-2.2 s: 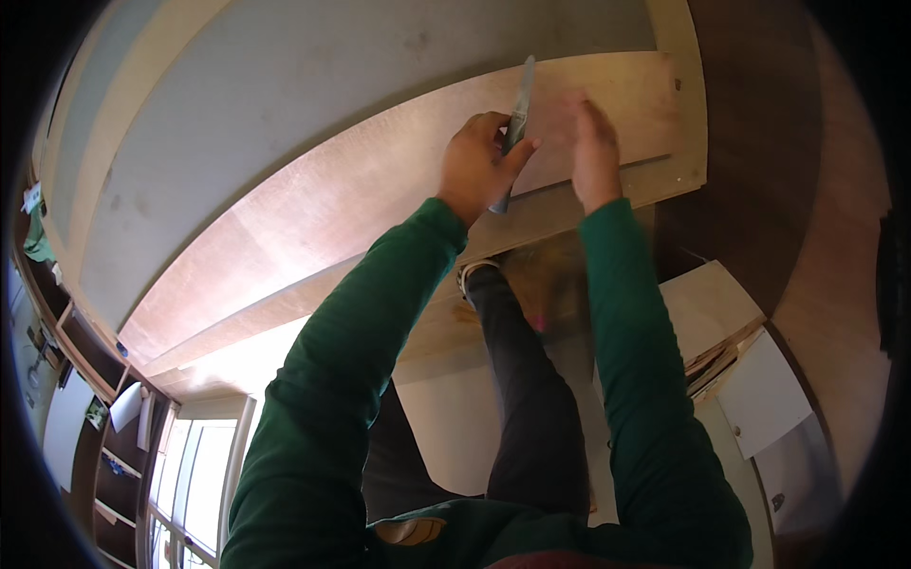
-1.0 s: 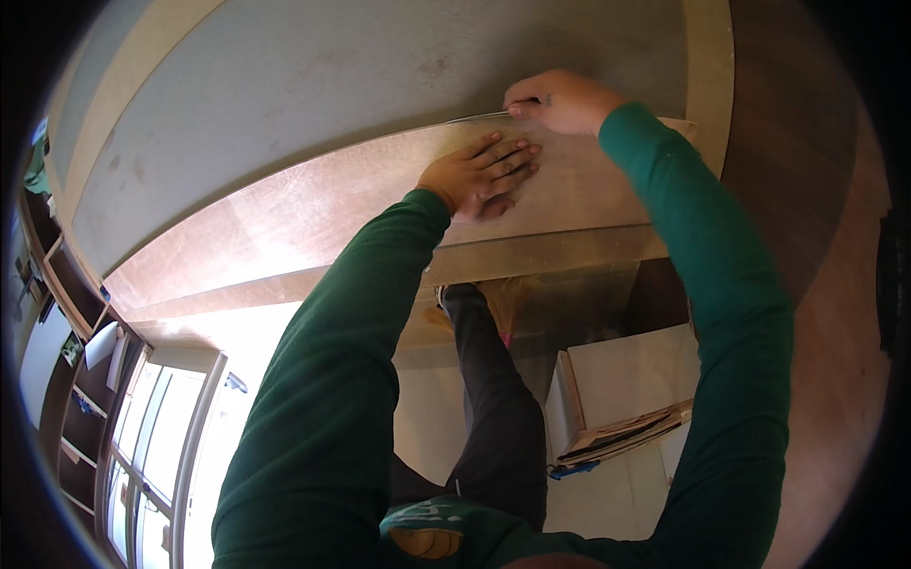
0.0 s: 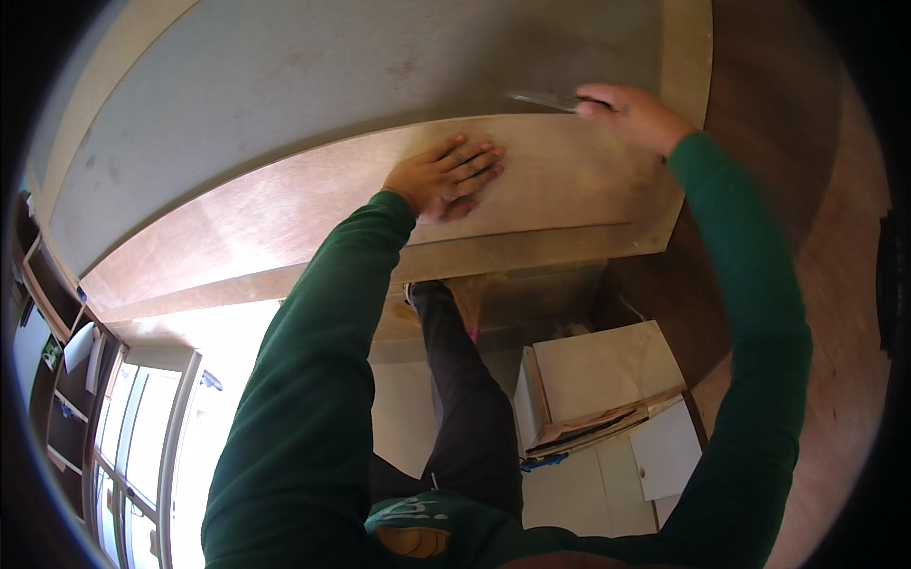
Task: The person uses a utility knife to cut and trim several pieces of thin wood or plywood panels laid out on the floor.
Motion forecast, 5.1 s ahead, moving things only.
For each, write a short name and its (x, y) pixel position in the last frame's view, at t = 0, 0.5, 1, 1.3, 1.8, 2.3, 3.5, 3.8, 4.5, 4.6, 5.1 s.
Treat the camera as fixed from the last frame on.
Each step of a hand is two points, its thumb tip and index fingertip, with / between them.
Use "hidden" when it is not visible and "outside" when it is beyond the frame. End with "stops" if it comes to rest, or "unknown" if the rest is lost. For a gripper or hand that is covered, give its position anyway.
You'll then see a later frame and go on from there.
grey-handled hooked utility knife: (572, 102) (368, 132) (488, 118) (695, 138) (593, 150) (541, 259) outside (572, 555) (575, 242) (560, 204) (564, 121)
left hand: (474, 200)/(501, 166) (476, 204)/(491, 180) (475, 199)/(500, 167) (476, 198)/(505, 165) (474, 201)/(500, 168) (477, 197)/(505, 161) (285, 357)/(285, 353) (316, 356)/(314, 347) (533, 299)/(550, 271) (533, 251)/(529, 227) (564, 135)/(540, 140)
right hand: (580, 108)/(582, 98) (368, 130)/(404, 123) (489, 122)/(513, 116) (691, 138)/(703, 127) (593, 151)/(590, 169) (542, 255)/(527, 262) outside outside/(551, 524) (552, 241)/(550, 256) (540, 201)/(539, 223) (570, 113)/(553, 130)

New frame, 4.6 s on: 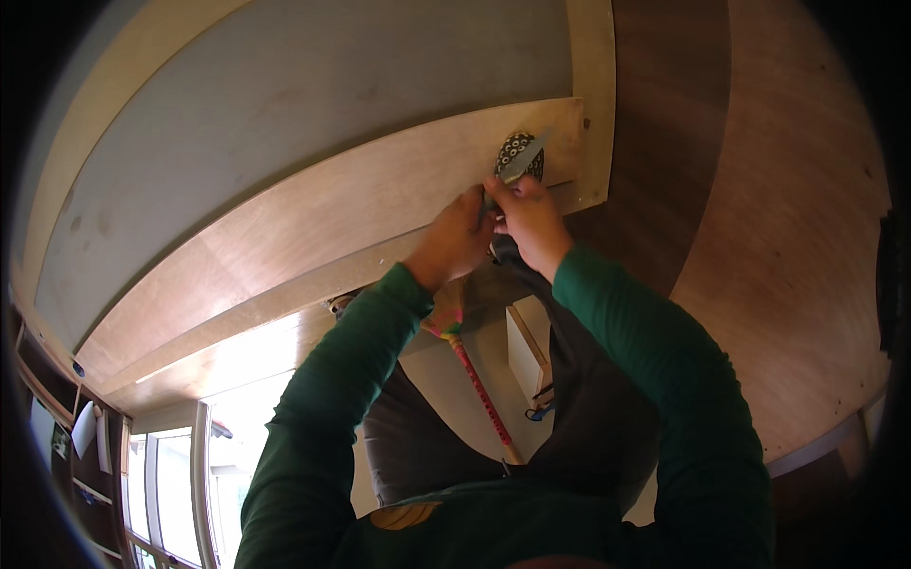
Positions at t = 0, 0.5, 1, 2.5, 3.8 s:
grey-handled hooked utility knife: (505, 175) (497, 112) (510, 104) (459, 121) (362, 172)
left hand: (493, 213)/(486, 197) (499, 123)/(480, 131) (502, 118)/(490, 119) (447, 137)/(431, 135) (370, 216)/(354, 197)
right hand: (490, 175)/(493, 192) (500, 105)/(490, 121) (514, 99)/(498, 113) (461, 115)/(440, 130) (351, 174)/(352, 185)

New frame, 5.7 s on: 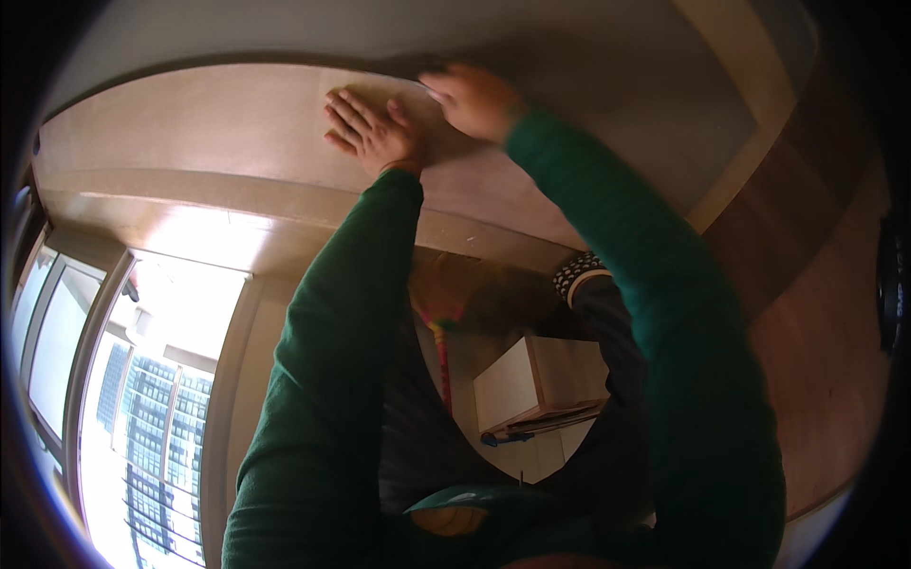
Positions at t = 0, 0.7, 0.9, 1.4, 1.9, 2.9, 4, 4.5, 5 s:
grey-handled hooked utility knife: (428, 87) (461, 96) (602, 163) (535, 124) (632, 179) (583, 155) (683, 216) (580, 155) (652, 196)
right hand: (445, 99)/(432, 84) (485, 114)/(474, 97) (612, 177)/(600, 155) (542, 128)/(535, 115) (631, 185)/(626, 172) (596, 167)/(590, 153) (681, 221)/(678, 209) (595, 166)/(589, 152) (653, 202)/(647, 189)

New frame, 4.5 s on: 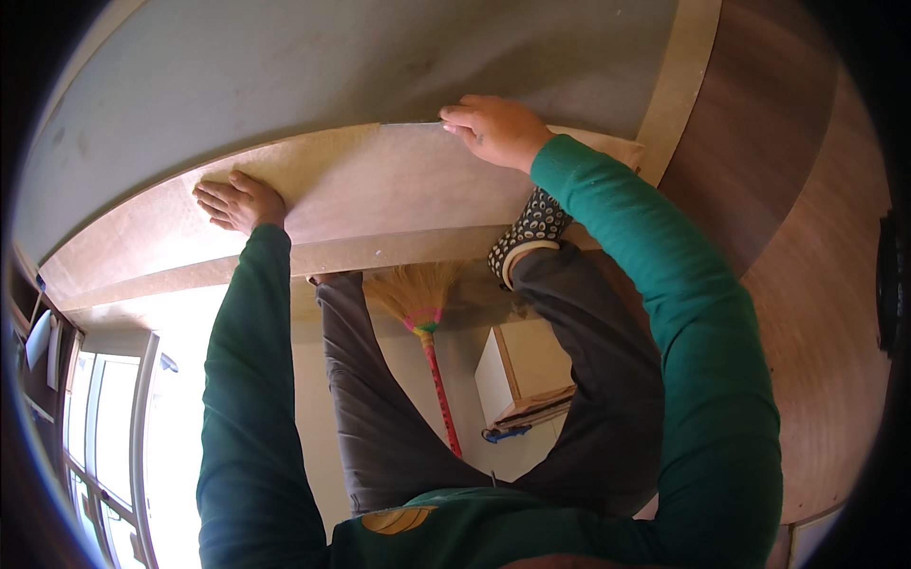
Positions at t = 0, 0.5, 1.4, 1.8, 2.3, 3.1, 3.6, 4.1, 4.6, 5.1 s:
grey-handled hooked utility knife: (444, 124) (561, 132) (549, 132) (440, 122) (622, 145) (628, 142) (610, 178) (510, 210) outside outside
right hand: (466, 128)/(456, 115) (564, 139)/(555, 126) (568, 143)/(556, 129) (466, 133)/(446, 121) (632, 158)/(618, 142) (643, 152)/(632, 138) (591, 190)/(600, 181) (486, 222)/(498, 216) outside outside

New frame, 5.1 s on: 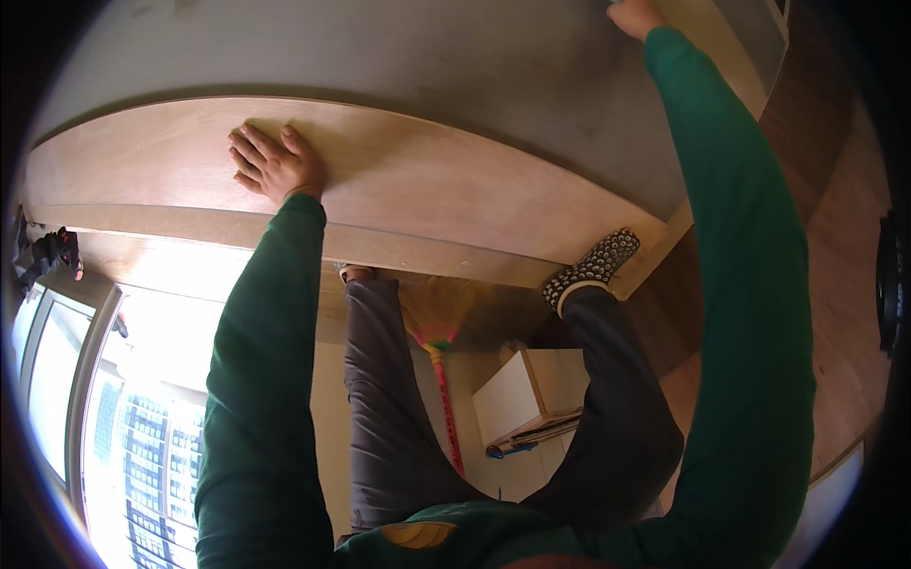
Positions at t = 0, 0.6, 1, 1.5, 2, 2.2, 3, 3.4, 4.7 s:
grey-handled hooked utility knife: (615, 3) hidden hidden hidden (614, 38) (462, 96) (367, 105) (367, 106) (294, 72)
right hand: (622, 8)/outside (667, 25)/(662, 10) (689, 48)/(689, 40) (687, 43)/(684, 34) (602, 54)/(617, 44) (463, 107)/(473, 88) (361, 97)/(372, 112) (361, 99)/(372, 113) (296, 83)/(300, 67)

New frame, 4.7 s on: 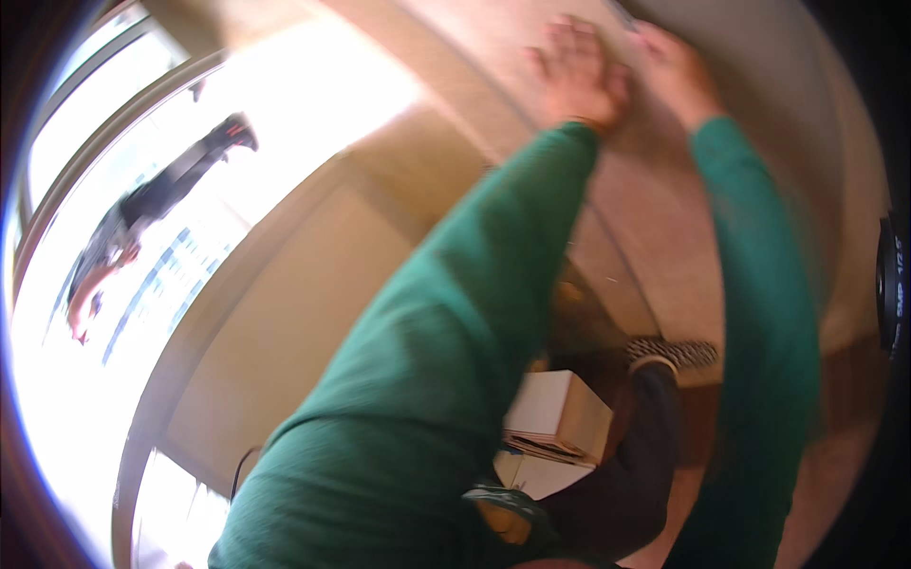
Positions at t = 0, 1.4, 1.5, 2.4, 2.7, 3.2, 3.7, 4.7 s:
grey-handled hooked utility knife: (631, 24) (651, 78) (699, 173) (704, 168) (689, 142) (715, 220) (704, 201) (726, 278)
right hand: (631, 35)/(633, 23) (657, 90)/(652, 71) (704, 186)/(703, 163) (707, 175)/(700, 172) (692, 150)/(689, 133) (715, 230)/(716, 210) (704, 211)/(703, 191) (725, 289)/(729, 272)

